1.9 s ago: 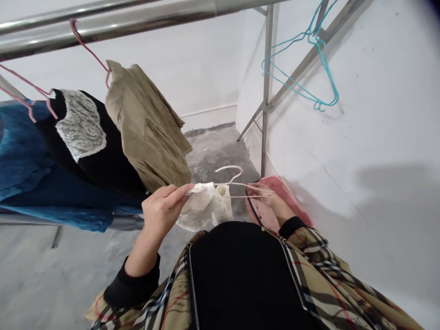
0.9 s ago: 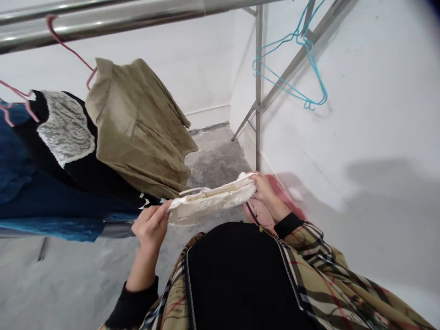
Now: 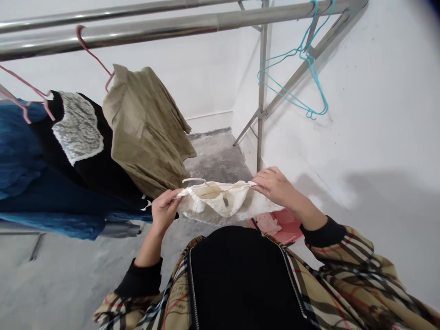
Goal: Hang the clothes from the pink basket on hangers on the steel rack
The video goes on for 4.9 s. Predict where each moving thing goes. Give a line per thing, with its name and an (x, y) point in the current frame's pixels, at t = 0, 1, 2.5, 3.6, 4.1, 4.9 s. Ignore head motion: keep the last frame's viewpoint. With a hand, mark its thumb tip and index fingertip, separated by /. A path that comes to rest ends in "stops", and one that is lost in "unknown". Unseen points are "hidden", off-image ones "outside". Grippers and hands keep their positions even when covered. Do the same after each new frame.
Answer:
cream lace top: (221, 203) (227, 194) (217, 193) (214, 206) (215, 202) (222, 205)
pale pink hanger: (210, 185) (221, 156) (214, 181) (222, 179) (231, 194) (246, 191)
left hand: (181, 195)/(184, 192) (176, 170)/(174, 162) (220, 190)/(224, 189) (201, 186)/(187, 177) (186, 183)/(188, 175) (191, 184)/(193, 178)
right hand: (251, 187)/(250, 185) (270, 172)/(271, 176) (233, 201)/(226, 200) (224, 180)/(223, 187) (236, 196)/(228, 196) (257, 196)/(247, 193)

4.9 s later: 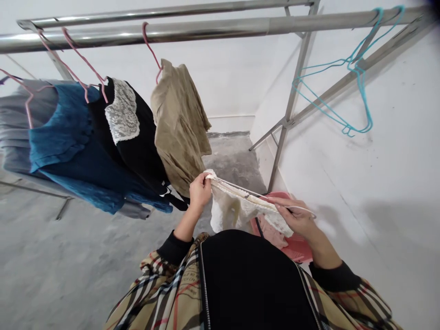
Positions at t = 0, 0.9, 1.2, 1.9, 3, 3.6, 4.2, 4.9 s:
cream lace top: (237, 206) (218, 206) (218, 205) (222, 203) (228, 207) (217, 203) (228, 206) (233, 203)
pale pink hanger: (265, 197) (284, 206) (282, 190) (257, 201) (252, 196) (247, 184) (227, 190) (232, 190)
left hand: (209, 179)/(211, 174) (216, 181)/(215, 181) (212, 180)/(211, 180) (215, 180)/(213, 180) (227, 197)/(230, 190) (210, 191)/(213, 187) (201, 199)/(205, 195) (208, 195)/(211, 194)
right hand: (277, 205)/(266, 200) (299, 183)/(292, 184) (303, 180)/(293, 189) (265, 206)/(257, 210) (254, 191)/(249, 199) unknown

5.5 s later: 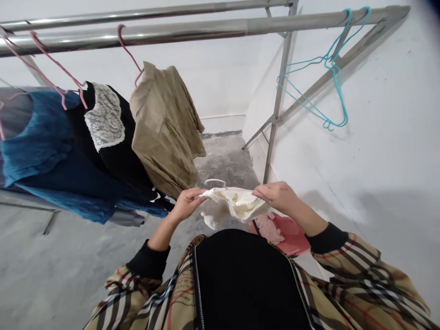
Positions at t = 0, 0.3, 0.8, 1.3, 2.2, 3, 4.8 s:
cream lace top: (230, 204) (233, 204) (228, 209) (237, 195) (211, 146) (200, 132) (200, 132)
pale pink hanger: (221, 186) (237, 177) (239, 177) (239, 127) (182, 73) hidden (181, 68)
white ruffled top: (270, 229) (270, 229) (270, 229) (270, 229) (270, 229) (270, 229) (300, 216)
olive shirt on hanger: (165, 126) (165, 126) (165, 126) (165, 126) (152, 156) (141, 133) (141, 133)
left hand: (207, 196)/(210, 194) (189, 185)/(188, 176) (204, 184)/(206, 177) (155, 141)/(139, 125) (115, 138)/(107, 125) (241, 215)/(244, 211) (294, 192)/(295, 176)
right hand: (255, 191)/(259, 194) (267, 184)/(267, 185) (264, 193)/(259, 183) (290, 158)/(282, 160) (204, 109)/(201, 102) (265, 224)/(265, 222) (315, 190)/(311, 187)

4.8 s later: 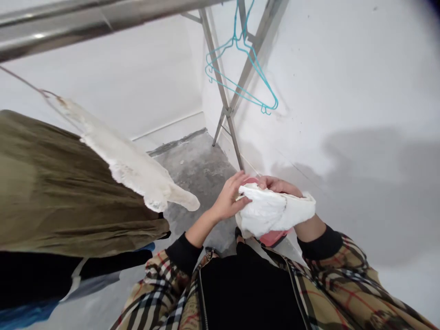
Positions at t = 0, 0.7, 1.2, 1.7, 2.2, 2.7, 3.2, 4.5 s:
white ruffled top: (272, 211) (202, 175) (216, 161) (217, 180) (192, 201) (213, 207) (225, 203) (185, 235)
teal hanger: (244, 78) (244, 78) (244, 78) (244, 78) (244, 78) (244, 78) (244, 78) (234, 73)
left hand: (250, 199)/(249, 179) (157, 168)/(163, 165) (144, 157)/(149, 156) (186, 205)/(185, 175) (167, 184)/(173, 187) (167, 198)/(174, 210) (188, 225)/(194, 201) (162, 231)/(170, 235)
right hand: (266, 196)/(263, 191) (248, 172)/(243, 171) (230, 130)/(224, 121) (184, 115)/(176, 107) (190, 191)/(191, 172) (196, 199)/(197, 196) (198, 191)/(197, 194) (270, 86)/(271, 80)

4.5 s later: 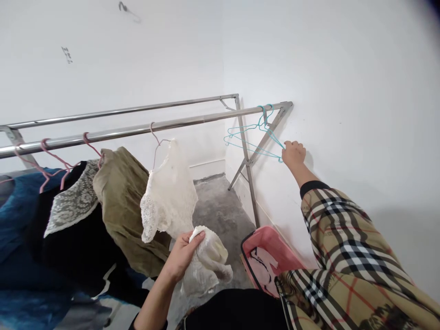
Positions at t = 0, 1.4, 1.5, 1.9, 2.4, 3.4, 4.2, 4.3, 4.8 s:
white ruffled top: (206, 259) (204, 261) (200, 257) (188, 255) (188, 255) (189, 262) (198, 276) (198, 277) (209, 271)
teal hanger: (260, 140) (269, 140) (269, 152) (258, 239) (253, 245) (253, 242) (247, 250) (245, 250) (240, 249)
left hand: (207, 232)/(206, 243) (202, 232)/(201, 242) (198, 231)/(198, 240) (190, 227)/(193, 230) (192, 229)/(196, 234) (191, 235)/(197, 239) unknown
right hand: (284, 150)/(285, 146) (287, 151)/(282, 154) (287, 169)/(283, 171) (272, 230)/(270, 232) (268, 235)/(277, 251) (270, 236)/(275, 250) (263, 234)/(269, 249) (261, 235)/(267, 250) (244, 242)/(255, 259)

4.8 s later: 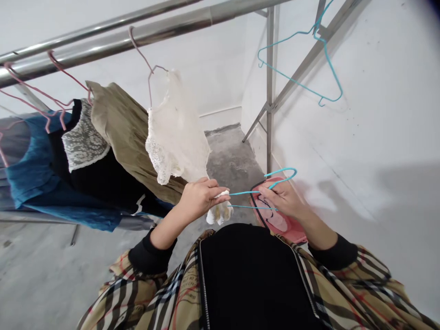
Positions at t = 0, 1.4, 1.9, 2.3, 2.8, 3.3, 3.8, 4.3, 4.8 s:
white ruffled top: (219, 209) (222, 202) (225, 203) (231, 196) (229, 202) (230, 195) (231, 180) (234, 179) (248, 191)
teal hanger: (251, 195) (221, 183) (204, 188) (217, 195) (213, 185) (231, 171) (241, 150) (242, 140) (228, 165)
left hand: (229, 198)/(227, 191) (219, 187)/(221, 183) (201, 192)/(200, 199) (210, 200)/(212, 200) (208, 190)/(209, 188) (201, 187)/(206, 183) (189, 171)/(186, 161) (188, 160)/(191, 155) (198, 165)/(201, 155)
right hand: (256, 189)/(265, 204) (238, 189)/(240, 191) (263, 177)/(263, 181) (267, 176)/(267, 179) (258, 188)/(259, 187) (264, 179)/(266, 180) (274, 165)/(277, 166) (289, 163)/(283, 165) (289, 172)/(281, 172)

